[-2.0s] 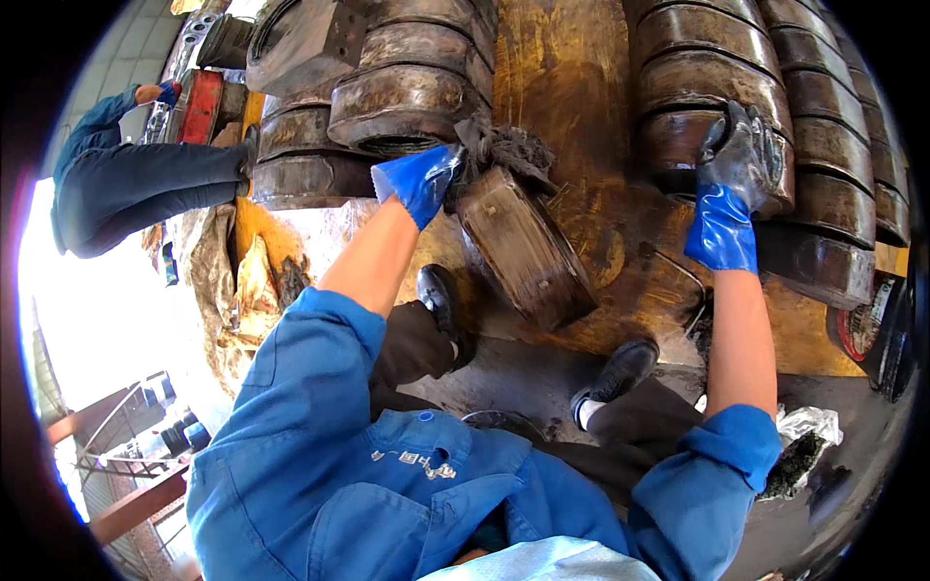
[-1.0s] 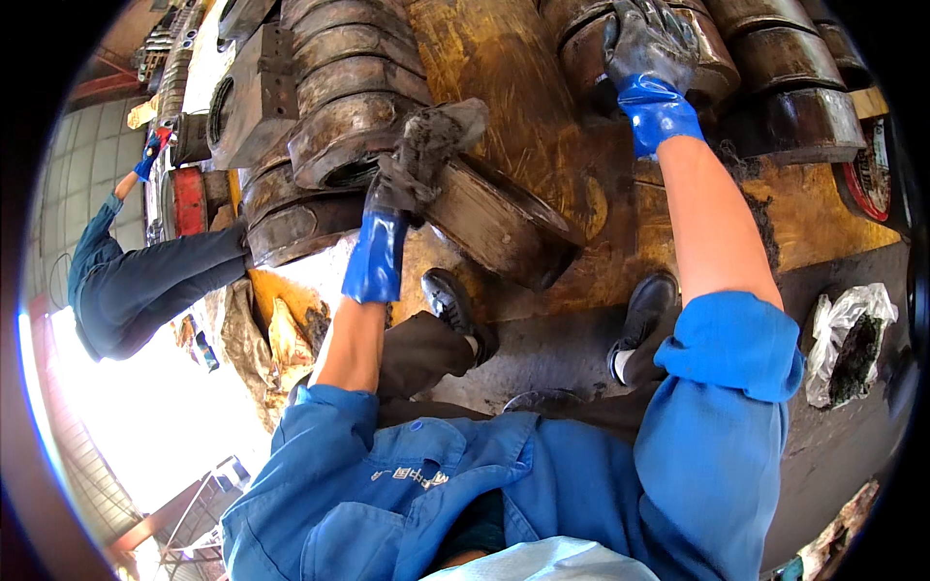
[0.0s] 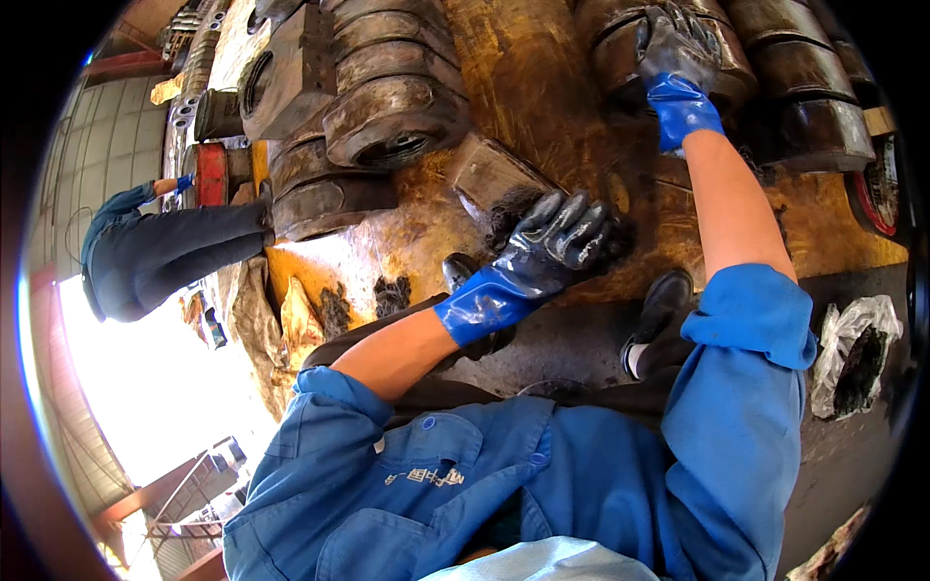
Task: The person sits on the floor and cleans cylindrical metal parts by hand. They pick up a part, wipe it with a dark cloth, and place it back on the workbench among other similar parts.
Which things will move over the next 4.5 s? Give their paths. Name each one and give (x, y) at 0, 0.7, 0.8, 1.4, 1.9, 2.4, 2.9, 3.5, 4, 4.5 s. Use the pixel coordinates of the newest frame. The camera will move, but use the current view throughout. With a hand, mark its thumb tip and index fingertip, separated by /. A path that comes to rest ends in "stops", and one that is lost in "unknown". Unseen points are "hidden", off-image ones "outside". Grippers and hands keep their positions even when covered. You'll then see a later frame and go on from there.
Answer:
dark cleaning cloth: (530, 221) (584, 275) (581, 275) (441, 193) (492, 190) (452, 162) (483, 191) (471, 181) (485, 207) (554, 290)
left hand: (598, 256)/(612, 227) (587, 313)/(600, 301) (588, 322)/(601, 309) (469, 251)/(461, 221) (515, 233)/(506, 209) (480, 187)/(471, 166) (510, 203)/(499, 183) (510, 194)/(509, 182) (522, 207)/(527, 196) (529, 255)/(539, 244)

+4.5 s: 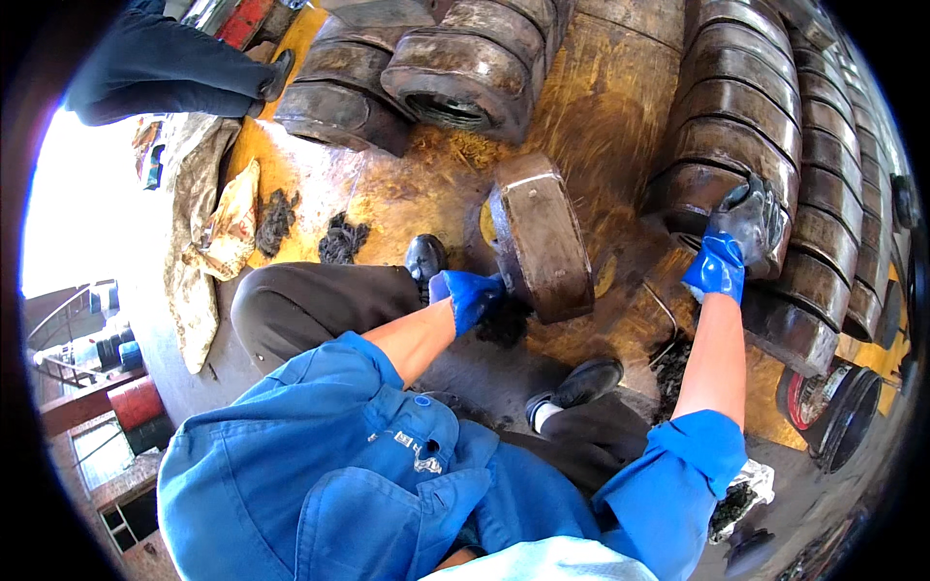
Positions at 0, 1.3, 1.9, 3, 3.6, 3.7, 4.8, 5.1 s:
dark cleaning cloth: (503, 320) (467, 191) (492, 186) (493, 207) (515, 266) (523, 284) (499, 284) (504, 257)
left hand: (498, 277)/(511, 272) (462, 197)/(482, 187) (499, 202)/(513, 190) (485, 212)/(481, 212) (488, 263)/(488, 263) (494, 280)/(494, 279) (506, 252)/(530, 234) (504, 262)/(533, 240)
right hand: (745, 183)/(755, 176) (741, 180)/(751, 173) (743, 183)/(752, 176) (748, 184)/(756, 182) (755, 187)/(763, 188) (754, 186)/(763, 187) (704, 278)/(651, 227) (561, 262)/(568, 192)

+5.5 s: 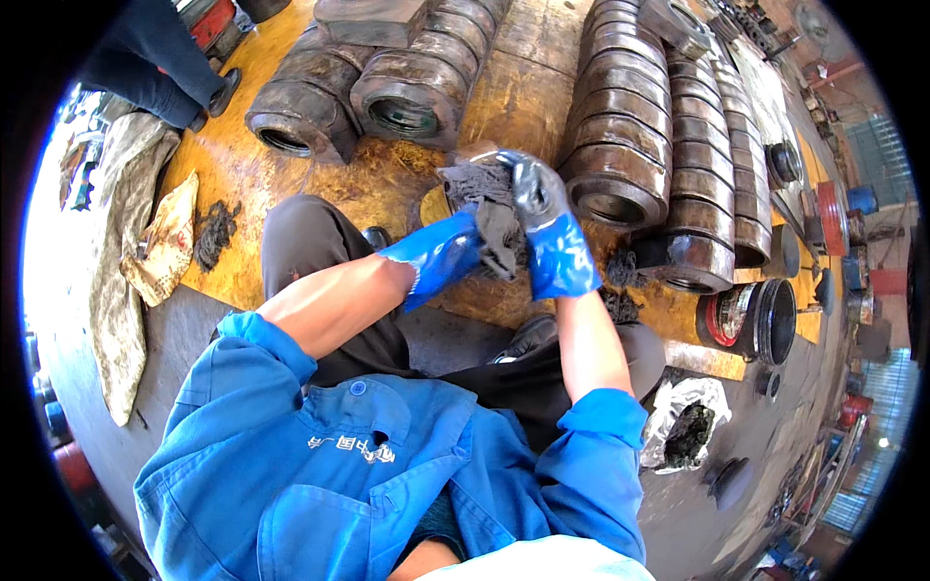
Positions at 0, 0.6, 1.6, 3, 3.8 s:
dark cleaning cloth: (487, 211) (533, 175) (501, 207) hidden (535, 211)
left hand: (497, 244)/(513, 222) (516, 150)/(556, 164) (494, 147)/(495, 121) (528, 124)/(565, 122) (475, 112)/(529, 113)
right hand: (517, 161)/(497, 157) (564, 156)/(555, 150) (516, 193)/(506, 189) (588, 176)/(575, 159) (504, 190)/(500, 169)

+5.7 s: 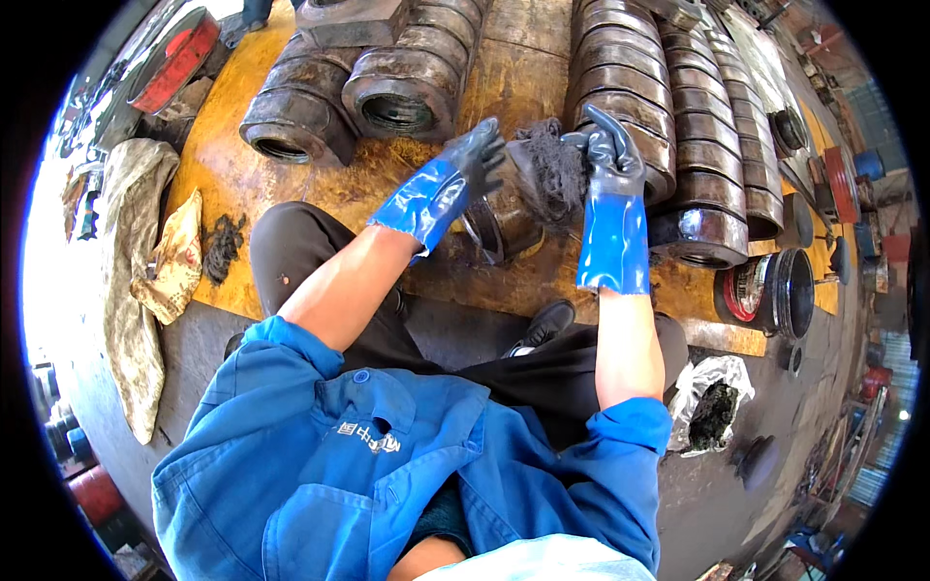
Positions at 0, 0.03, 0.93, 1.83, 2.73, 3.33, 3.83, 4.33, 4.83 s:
dark cleaning cloth: (548, 171) (548, 173) (488, 185) (540, 212) (530, 220) (526, 205) (459, 142) (431, 151) (416, 152)
left hand: (496, 126)/(513, 135) (494, 125)/(518, 141) (465, 140)/(470, 126) (545, 256)/(551, 248) (526, 258)/(537, 246) (518, 192)/(536, 168) (474, 122)/(474, 118) (405, 168)/(396, 156) (436, 191)/(424, 176)
right hand: (591, 137)/(586, 114) (595, 138)/(588, 114) (652, 146)/(638, 109) (669, 168)/(668, 131) (703, 180)/(685, 149) (700, 177)/(677, 157) (690, 183)/(675, 163) (648, 172)/(643, 156) (641, 178)/(647, 155)

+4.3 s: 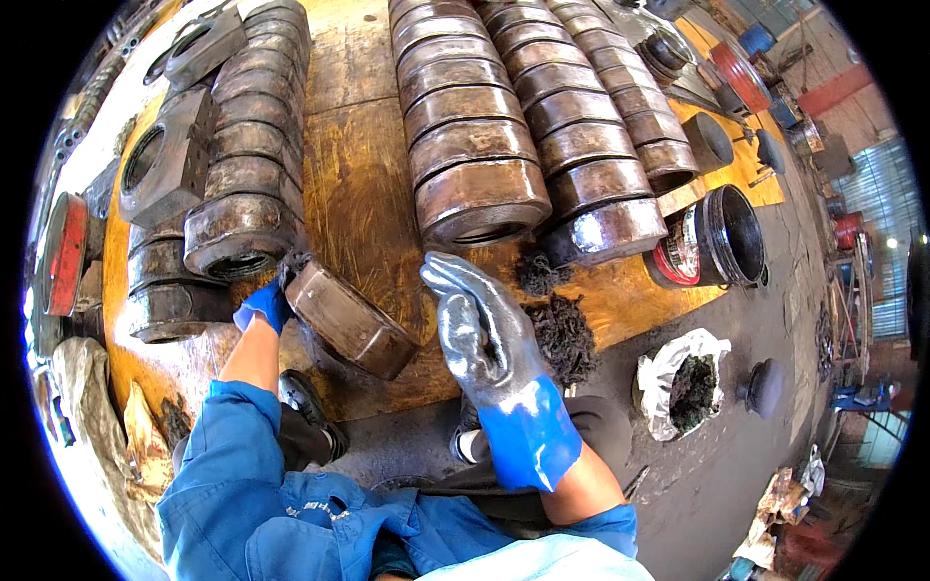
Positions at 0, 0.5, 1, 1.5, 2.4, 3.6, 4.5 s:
dark cleaning cloth: (295, 270) (280, 313) (292, 350) (321, 366) (381, 393) (214, 447) (297, 493)
left hand: (279, 301)/(268, 291) (309, 325)/(293, 311) (317, 355)/(299, 337) (353, 378)/(338, 351) (362, 395)/(351, 362) (144, 304)/(145, 306) (127, 324)/(132, 328)
right hand: (452, 300)/(446, 265) (453, 299)/(450, 263) (437, 311)/(435, 268) (425, 317)/(422, 276) (443, 330)/(444, 292) (426, 314)/(419, 278) (396, 314)/(391, 301)

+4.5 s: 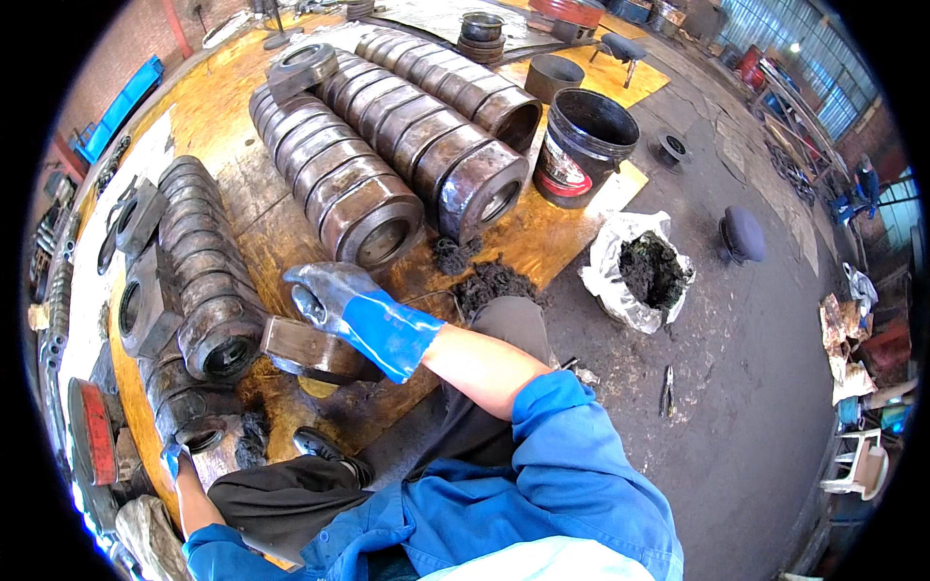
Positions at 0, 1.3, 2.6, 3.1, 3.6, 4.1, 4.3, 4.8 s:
right hand: (301, 289)/(298, 285) (312, 301)/(305, 288) (313, 309)/(307, 299) (311, 309)/(304, 298) (316, 309)/(309, 299) (308, 311)/(302, 301) (312, 316)/(306, 308) (313, 324)/(303, 310)

